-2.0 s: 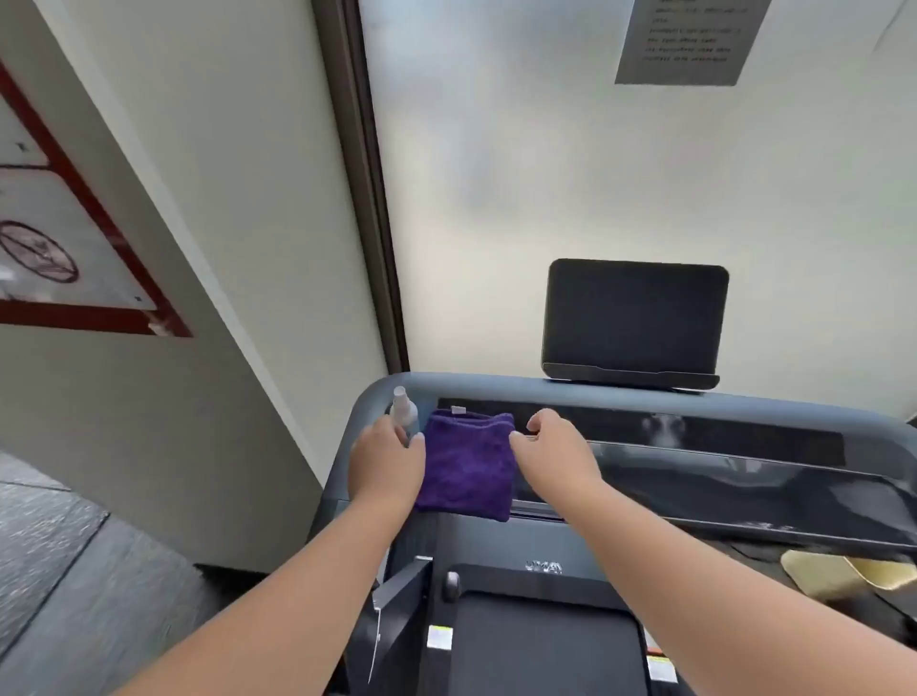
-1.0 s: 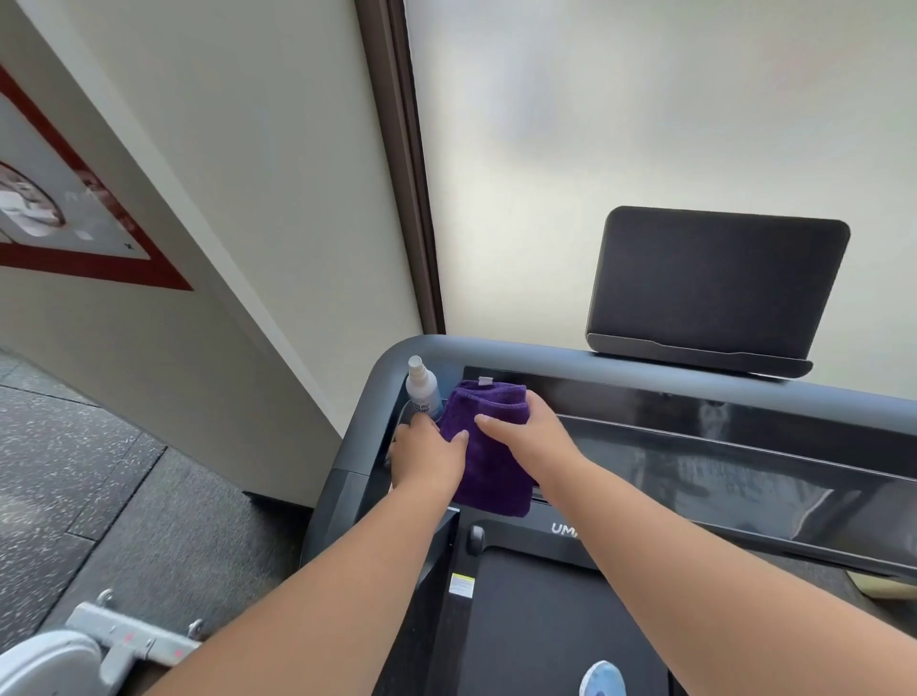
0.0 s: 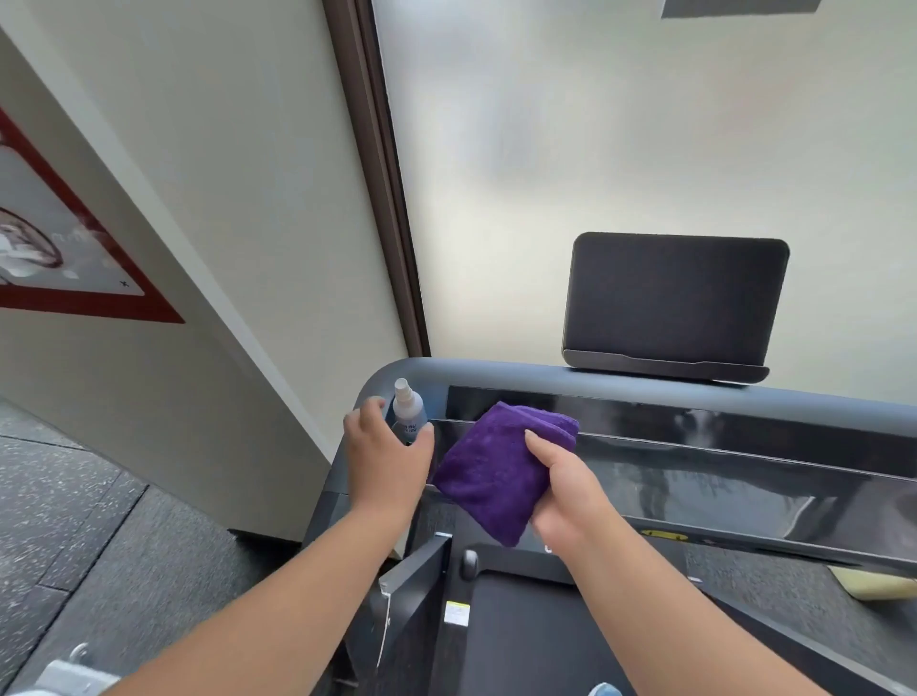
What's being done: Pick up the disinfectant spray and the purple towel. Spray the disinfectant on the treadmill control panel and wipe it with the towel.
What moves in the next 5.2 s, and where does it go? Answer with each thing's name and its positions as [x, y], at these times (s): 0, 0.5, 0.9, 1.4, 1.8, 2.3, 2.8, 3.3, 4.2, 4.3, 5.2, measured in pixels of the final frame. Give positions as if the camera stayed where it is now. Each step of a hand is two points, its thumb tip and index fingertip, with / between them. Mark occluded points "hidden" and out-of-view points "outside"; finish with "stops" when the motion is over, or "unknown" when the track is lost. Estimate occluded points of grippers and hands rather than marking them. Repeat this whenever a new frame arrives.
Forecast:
small white and blue spray bottle: [408, 416] [414, 409] [413, 416] [527, 454] [641, 494] [768, 477] [845, 469] [830, 468] outside outside outside
purple towel: [502, 468] [557, 477] [581, 484] [700, 536] [837, 619] outside outside outside outside outside outside
left hand: [425, 426]/[392, 411] [436, 403]/[427, 387] [421, 366]/[424, 381] [528, 365]/[547, 383] [645, 395]/[676, 415] [792, 394]/[811, 410] [855, 419]/[869, 424] [850, 414]/[840, 456] outside outside outside
right hand: [519, 436]/[508, 436] [580, 447]/[566, 442] [608, 451]/[592, 446] [756, 509]/[729, 492] [915, 598]/[892, 576] outside outside outside outside outside outside

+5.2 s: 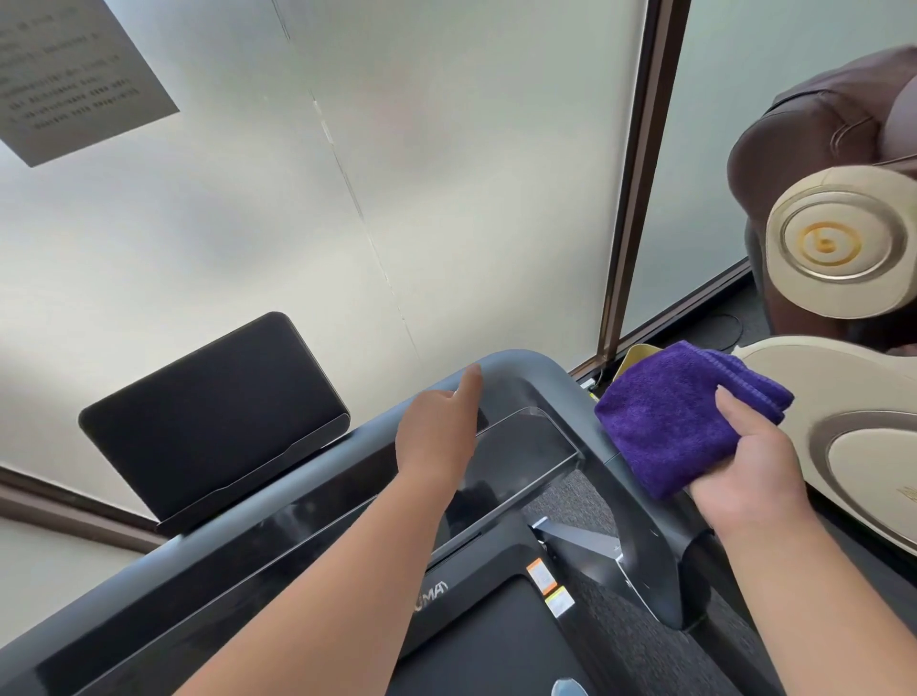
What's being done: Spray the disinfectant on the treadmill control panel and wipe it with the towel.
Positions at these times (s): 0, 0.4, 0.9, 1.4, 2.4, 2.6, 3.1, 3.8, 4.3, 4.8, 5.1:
small white and blue spray bottle: [455, 490] [454, 481] [435, 485] [402, 513] [401, 539] [403, 525] [299, 613] outside [360, 620] outside outside
purple towel: [683, 415] [673, 419] [559, 334] [496, 375] [508, 389] [518, 412] [497, 459] [382, 550] [522, 445] [389, 436] [357, 502]
left hand: [475, 369]/[463, 423] [457, 356]/[464, 421] [414, 391]/[432, 459] [379, 429]/[404, 489] [389, 449]/[403, 518] [380, 435]/[406, 498] [276, 513]/[303, 581] [186, 607]/[229, 678] [325, 527]/[356, 590] [146, 624]/[198, 694] [114, 651]/outside
right hand: [708, 390]/[714, 373] [694, 397]/[696, 375] [545, 349]/[543, 332] [459, 394]/[466, 356] [510, 414]/[488, 377] [517, 445]/[494, 405] [464, 498]/[461, 452] [359, 604]/[347, 549] [502, 481]/[494, 440] [339, 453]/[361, 413] [315, 544]/[320, 495]

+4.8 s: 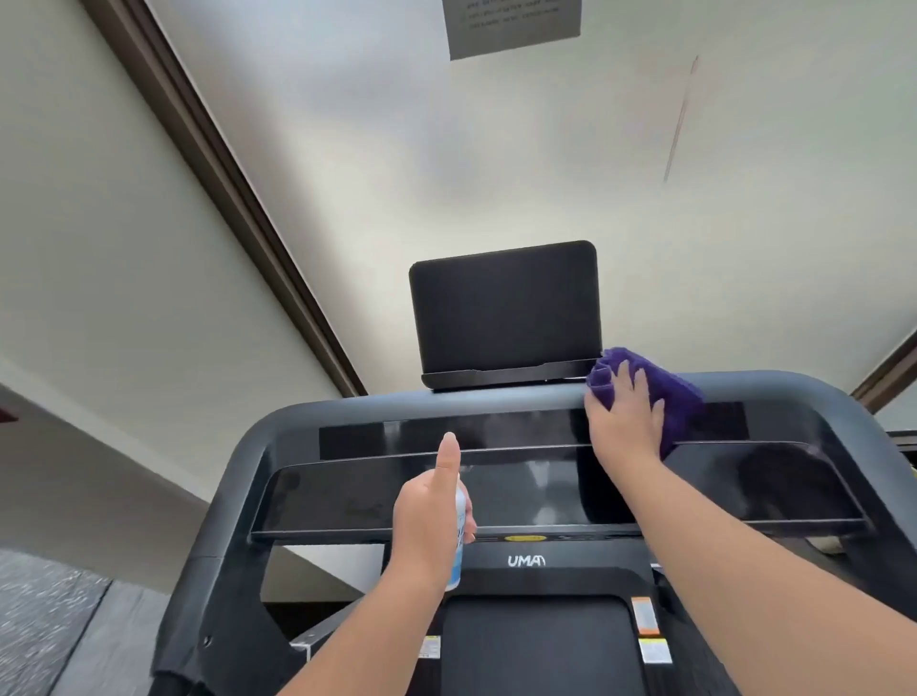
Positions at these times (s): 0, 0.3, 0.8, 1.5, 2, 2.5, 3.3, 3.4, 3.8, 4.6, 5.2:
small white and blue spray bottle: [458, 531] [421, 537] [533, 538] [492, 552] [499, 550] [562, 542] [475, 539] hidden hidden hidden [407, 556]
purple towel: [643, 399] [593, 441] [729, 486] [620, 418] [602, 499] [808, 462] [601, 466] [632, 475] [647, 483] [647, 484] [597, 477]
left hand: [447, 439]/[458, 511] [415, 445]/[423, 516] [535, 446]/[536, 516] [479, 454]/[490, 528] [500, 452]/[505, 525] [562, 449]/[566, 518] [465, 441]/[472, 510] [463, 437]/[461, 508] [456, 406]/[467, 469] [460, 491]/[455, 546] [384, 480]/[430, 540]
right hand: [592, 390]/[618, 366] [543, 455]/[557, 417] [676, 504]/[687, 458] [568, 422]/[585, 387] [560, 533]/[562, 476] [758, 469]/[788, 437] [562, 476]/[567, 438] [589, 486]/[596, 446] [604, 495]/[617, 451] [598, 502]/[601, 456] [543, 471]/[567, 438]

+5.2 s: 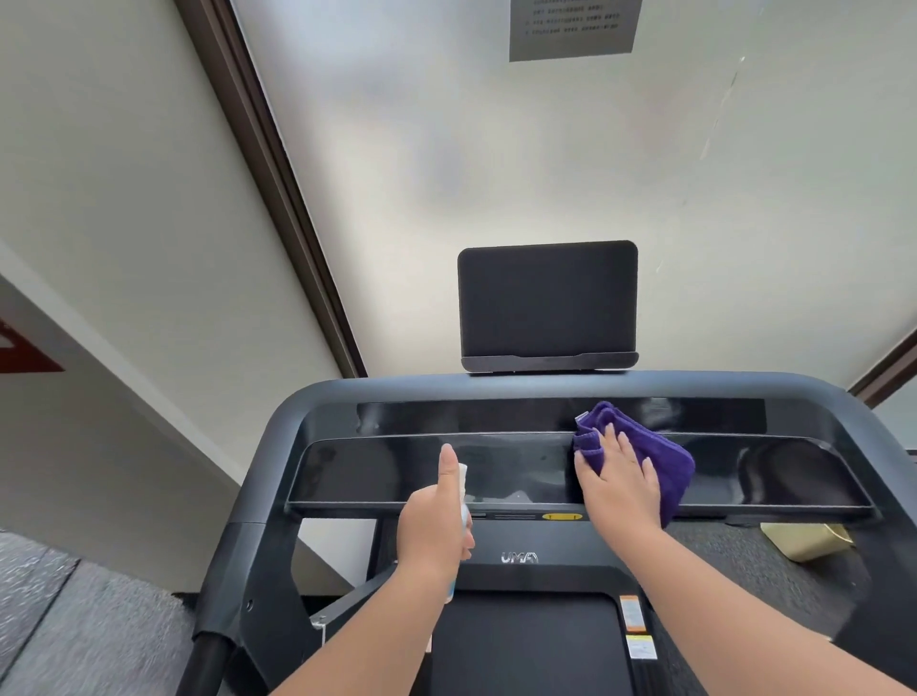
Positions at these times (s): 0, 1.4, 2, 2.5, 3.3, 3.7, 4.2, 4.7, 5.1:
small white and blue spray bottle: [463, 522] [413, 481] [417, 503] [395, 500] [415, 501] [375, 514] [370, 533] [345, 554] [340, 543]
purple towel: [633, 459] [522, 407] [538, 479] [607, 424] [637, 460] [575, 412] [460, 469] [540, 452] [538, 452]
left hand: [444, 448]/[481, 510] [402, 405]/[419, 478] [408, 425]/[419, 493] [381, 424]/[402, 492] [405, 423]/[419, 487] [357, 436]/[380, 505] [348, 454]/[384, 517] [346, 457]/[360, 537] [359, 467]/[357, 525]
right hand: [583, 452]/[603, 424] [474, 409]/[495, 375] [498, 506]/[506, 456] [559, 407]/[590, 388] [589, 457]/[610, 427] [529, 395]/[558, 374] [423, 494]/[420, 454] [487, 442]/[519, 415] [488, 456]/[512, 422]

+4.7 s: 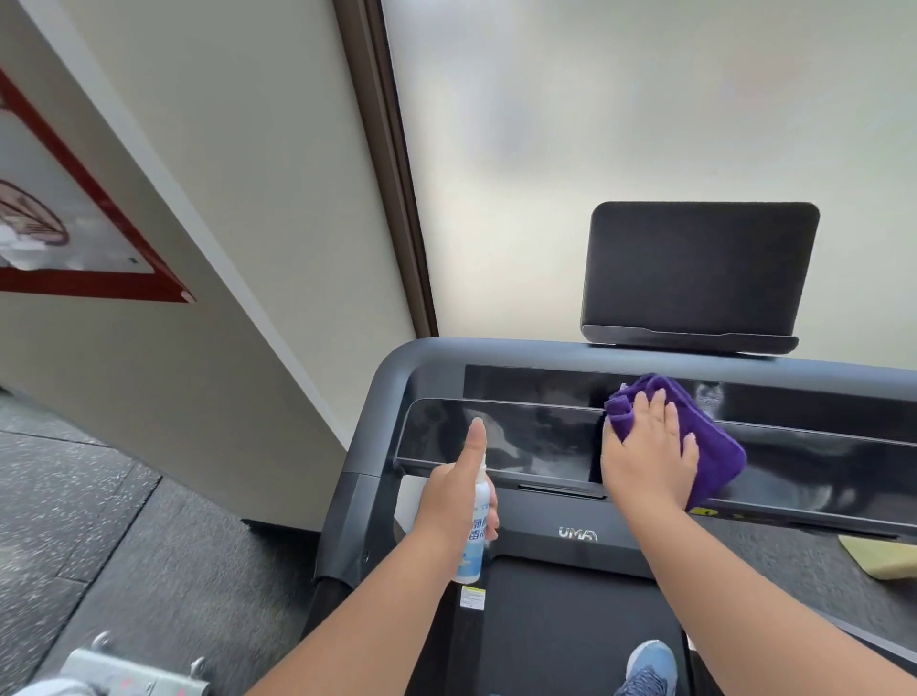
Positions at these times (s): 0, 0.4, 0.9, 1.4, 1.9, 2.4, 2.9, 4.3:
small white and blue spray bottle: [476, 522] [469, 510] [461, 496] [454, 483] [449, 484] [444, 485] [412, 502] [417, 512]
purple towel: [673, 438] [673, 439] [674, 448] [666, 423] [545, 431] [651, 427] [496, 403] [480, 446]
left hand: [478, 421]/[488, 507] [490, 433]/[487, 494] [459, 374]/[462, 423] [438, 387]/[450, 451] [433, 392]/[455, 464] [422, 392]/[439, 461] [396, 410]/[416, 478] [395, 425]/[419, 491]
right hand: [612, 421]/[646, 395] [613, 436]/[639, 402] [617, 451]/[642, 409] [614, 398]/[643, 378] [511, 446]/[508, 411] [608, 419]/[621, 388] [452, 409]/[455, 377] [447, 475]/[433, 438]

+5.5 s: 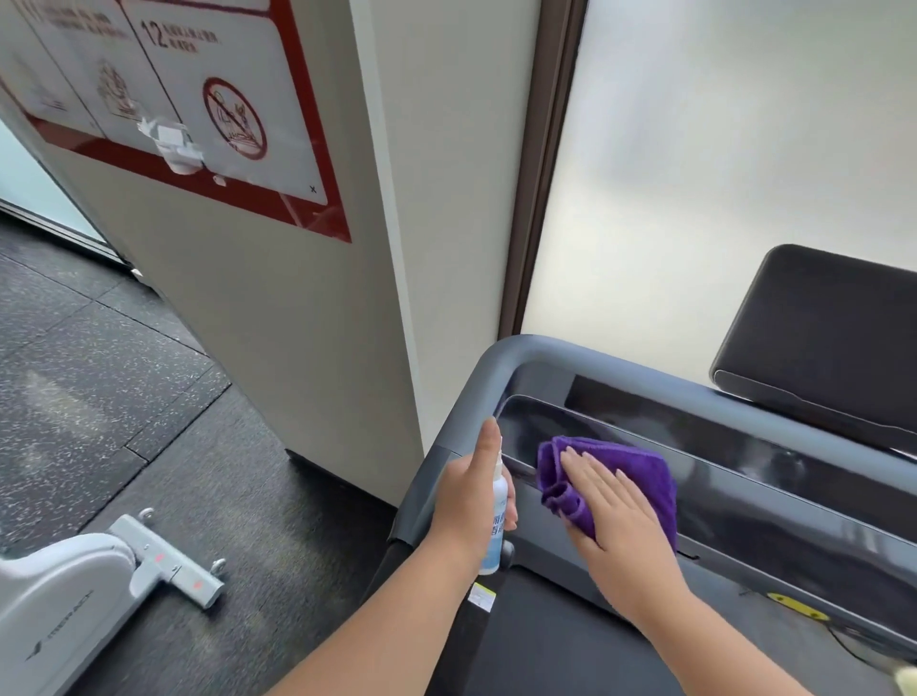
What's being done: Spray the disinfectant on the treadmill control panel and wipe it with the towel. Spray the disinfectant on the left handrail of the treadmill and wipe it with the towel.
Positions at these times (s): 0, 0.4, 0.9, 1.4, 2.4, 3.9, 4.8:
small white and blue spray bottle: [496, 515] [488, 516] [484, 519] [472, 491] [428, 494] [374, 642] [408, 604]
purple towel: [609, 488] [693, 459] [509, 372] [598, 482] [607, 482] [460, 439] [474, 404]
left hand: [493, 418]/[504, 499] [487, 425]/[500, 506] [483, 432]/[498, 513] [460, 391]/[481, 471] [440, 405]/[435, 456] [357, 506]/[383, 590] [382, 476]/[412, 569]
right hand: [565, 517]/[564, 456] [677, 412]/[705, 423] [483, 366]/[472, 378] [587, 459]/[573, 466] [581, 472]/[567, 460] [410, 464]/[409, 463] [447, 426]/[441, 413]

